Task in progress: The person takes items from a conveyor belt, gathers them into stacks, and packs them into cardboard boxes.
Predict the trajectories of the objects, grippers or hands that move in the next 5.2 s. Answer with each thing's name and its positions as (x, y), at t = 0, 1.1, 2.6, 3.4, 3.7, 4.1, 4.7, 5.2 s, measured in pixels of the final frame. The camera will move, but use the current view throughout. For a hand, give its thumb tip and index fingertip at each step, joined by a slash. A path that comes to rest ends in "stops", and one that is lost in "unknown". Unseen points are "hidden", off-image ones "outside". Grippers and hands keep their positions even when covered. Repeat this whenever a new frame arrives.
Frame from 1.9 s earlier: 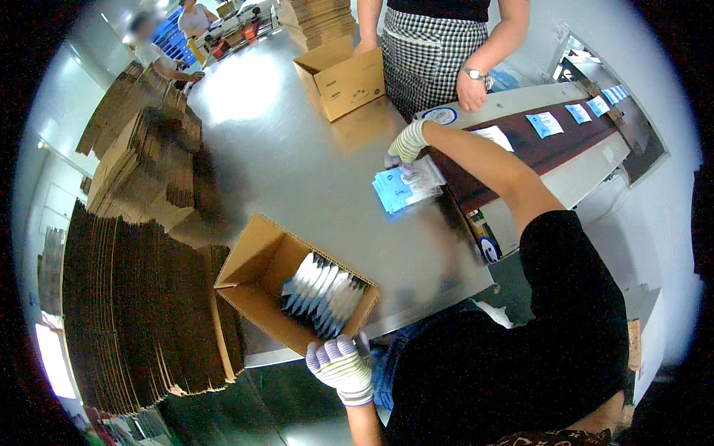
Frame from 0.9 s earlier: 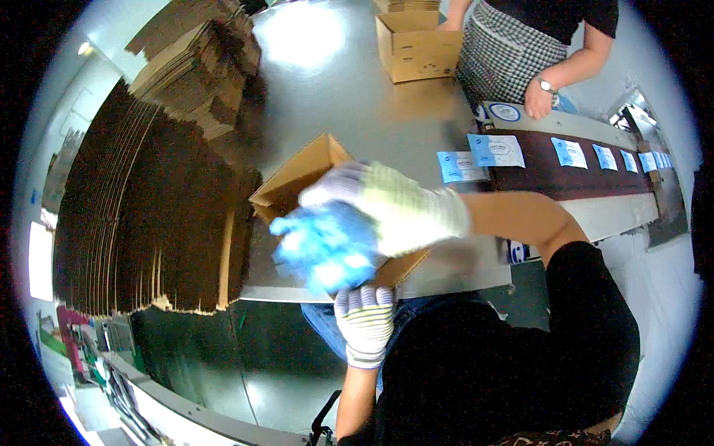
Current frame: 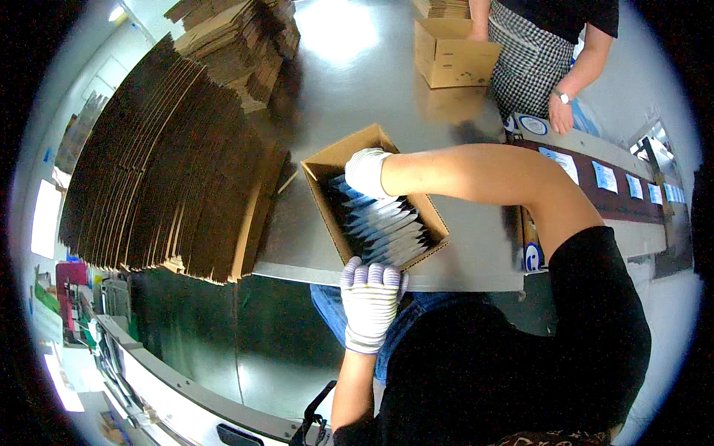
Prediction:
brown cardboard box: (374, 206) (378, 204) outside stops
brown cardboard box: hidden hidden (93, 164) (432, 245) (437, 265) (415, 266) (382, 269) (382, 269)
left hand: (403, 275)/(392, 273) (411, 269)/(402, 272) (80, 277)/(72, 276) (302, 393)/(286, 371) (320, 345)/(318, 350) (295, 333)/(290, 332) (340, 330)/(347, 326) (385, 286)/(380, 271)
right hand: (372, 186)/(368, 180) (362, 208)/(345, 195) (413, 286)/(403, 258) (503, 170)/(482, 137) (482, 174)/(476, 156) (462, 185)/(460, 175) (405, 255)/(410, 214) (404, 249)/(408, 222)

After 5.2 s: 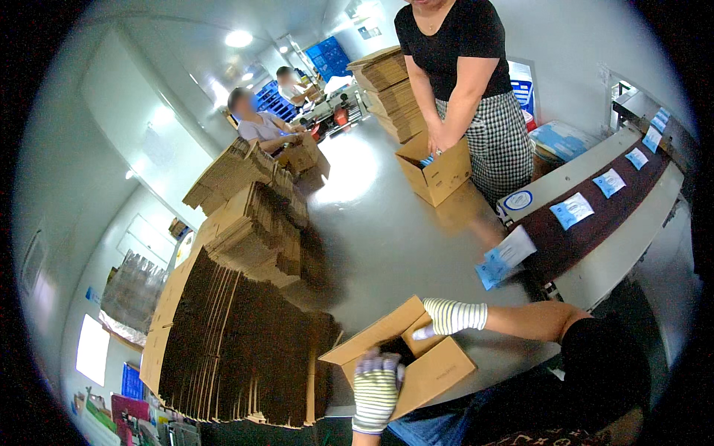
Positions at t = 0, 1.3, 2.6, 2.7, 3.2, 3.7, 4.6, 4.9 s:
brown cardboard box: (399, 357) (349, 357) (373, 337) (372, 331) (363, 338) (366, 336) (372, 349) (373, 347)
left hand: (402, 368)/(395, 358) (320, 392)/(335, 394) (399, 382)/(392, 379) (397, 379)/(390, 378) (393, 380)/(380, 386) (389, 378)/(381, 384) (380, 389)/(379, 395) (380, 389)/(380, 394)
right hand: (413, 338)/(415, 316) (432, 261)/(416, 274) (412, 389)/(406, 370) (404, 383)/(404, 365) (398, 383)/(399, 363) (393, 382)/(402, 362) (476, 238)/(474, 229) (479, 255)/(472, 242)

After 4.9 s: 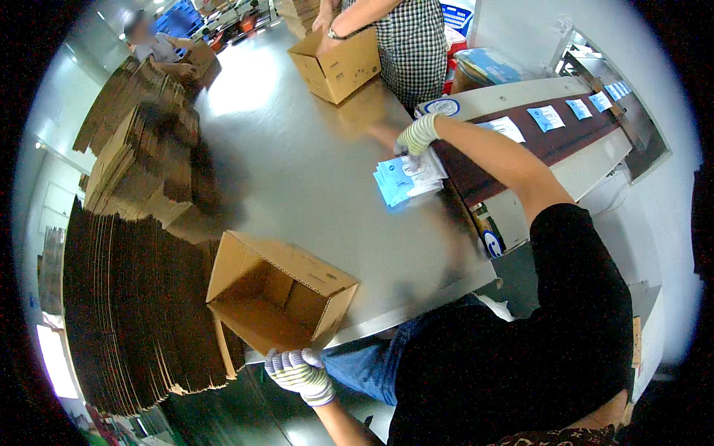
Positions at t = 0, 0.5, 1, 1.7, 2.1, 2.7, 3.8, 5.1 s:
brown cardboard box: (281, 294) (275, 291) (281, 273) (266, 283) (263, 290) (269, 284) (271, 293) (284, 282)
stack of blue and white packets: (407, 178) (383, 254) (299, 313) (320, 298) stops
stack of blue and white packets: hidden hidden hidden (374, 183) (374, 183) (395, 213) (384, 275) (292, 282)
left hand: (299, 351)/(301, 357) (326, 334)/(311, 349) (348, 343)/(344, 343) (335, 346)/(323, 354) (325, 342)/(309, 352) (330, 337)/(313, 348) (338, 342)/(324, 356) (355, 335)/(338, 343)
right hand: (414, 170)/(405, 155) (396, 255)/(378, 250) (309, 296)/(286, 283) (327, 339)/(298, 312) (360, 240)/(352, 216) (404, 225)/(397, 203) (395, 285)/(382, 268) (367, 323)/(342, 306)

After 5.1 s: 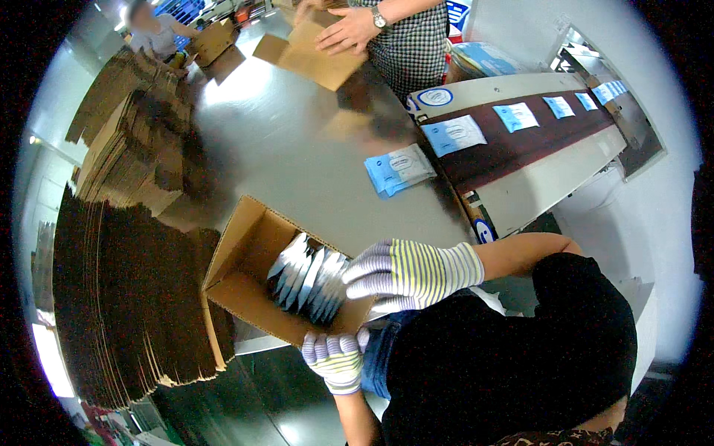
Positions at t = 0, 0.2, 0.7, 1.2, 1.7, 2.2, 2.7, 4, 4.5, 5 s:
brown cardboard box: (288, 273) (304, 258) (297, 264) (271, 299) (247, 343) hidden (216, 394) hidden hidden hidden
stack of blue and white packets: (399, 169) (399, 169) (399, 169) (382, 234) (247, 305) (279, 300) (279, 300) hidden hidden hidden
brown cardboard box: hidden hidden hidden hidden hidden hidden hidden (50, 298) (48, 283) hidden
left hand: (364, 328)/(346, 336) (362, 327)/(344, 337) (361, 331)/(340, 342) (360, 337)/(343, 349) (365, 334)/(352, 348) (349, 374)/(337, 384) (330, 389)/(303, 378) unknown
right hand: (380, 312)/(354, 294) (385, 283)/(360, 264) (395, 138)/(387, 121) (406, 245)/(384, 211) (272, 279)/(234, 274) (365, 379)/(344, 347) (390, 352)/(371, 346) (380, 340)/(355, 319) (451, 91)/(444, 83) (502, 78)/(505, 64)

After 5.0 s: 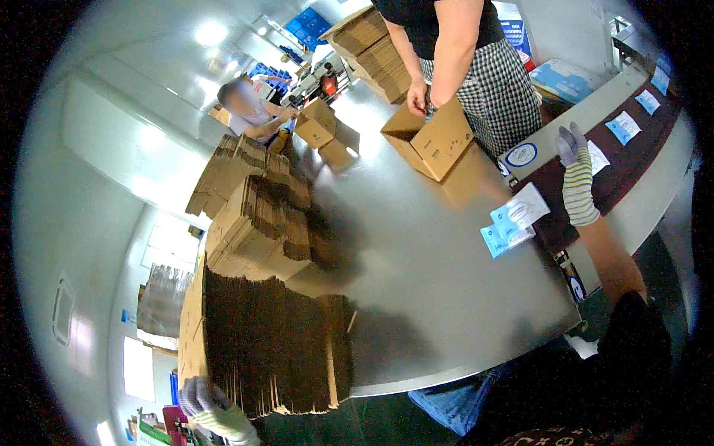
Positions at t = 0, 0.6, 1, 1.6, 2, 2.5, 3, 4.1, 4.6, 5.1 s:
brown cardboard box: (193, 329) (358, 310) (384, 322) (401, 311) (410, 331) (431, 342) (415, 347) (361, 308) (391, 318) (388, 316)
left hand: (204, 387)/(199, 380) (316, 431)/(300, 415) (329, 430)/(323, 416) (339, 398)/(339, 392) (351, 413)/(349, 406) (363, 403)/(359, 403) (370, 392)/(362, 387) (354, 364)/(348, 353) (393, 366)/(391, 357) (409, 361)/(389, 364)
right hand: (566, 144)/(568, 126) (533, 191)/(534, 170) (533, 201)/(525, 180) (573, 136)/(584, 107) (496, 256)/(496, 219) (439, 274)/(446, 238) (423, 332)/(424, 278) (413, 315)/(411, 264) (403, 348)/(394, 321) (401, 335)/(405, 325)

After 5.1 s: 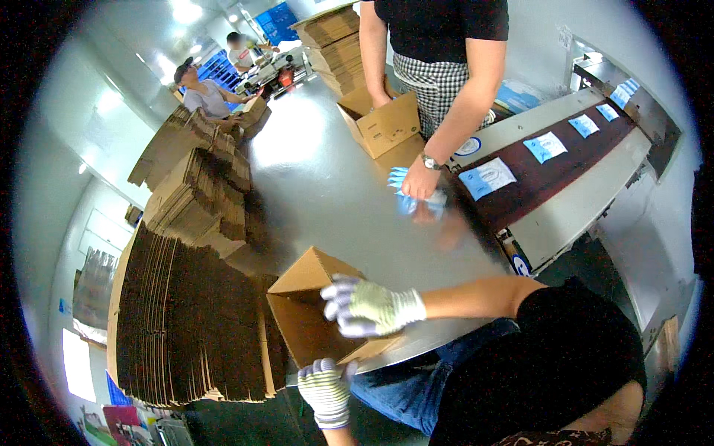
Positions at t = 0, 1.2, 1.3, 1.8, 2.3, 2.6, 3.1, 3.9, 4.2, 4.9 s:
brown cardboard box: (326, 312) (314, 317) (317, 320) (316, 311) (326, 306) (321, 310) (324, 315) (366, 305) (337, 320) (345, 317)
stack of blue and white packets: hidden (447, 225) (447, 225) (447, 225) (447, 225) (447, 225) (433, 278) (390, 342) (388, 337) (383, 328)
left hand: (353, 363)/(331, 368) (360, 348)/(351, 362) (360, 350)/(352, 362) (355, 345)/(350, 359) (364, 341)/(351, 353) (362, 344)/(349, 356) (368, 346)/(353, 358) (425, 360)/(421, 364) (411, 359)/(403, 369) (400, 348)/(393, 363)
right hand: (344, 333)/(348, 321) (359, 328)/(362, 326) (361, 328)/(365, 327) (358, 327)/(353, 319) (425, 248)/(419, 229) (454, 198)/(441, 186) (460, 278)/(446, 253) (393, 336)/(383, 332) (382, 346)/(346, 327) (459, 326)/(449, 316)

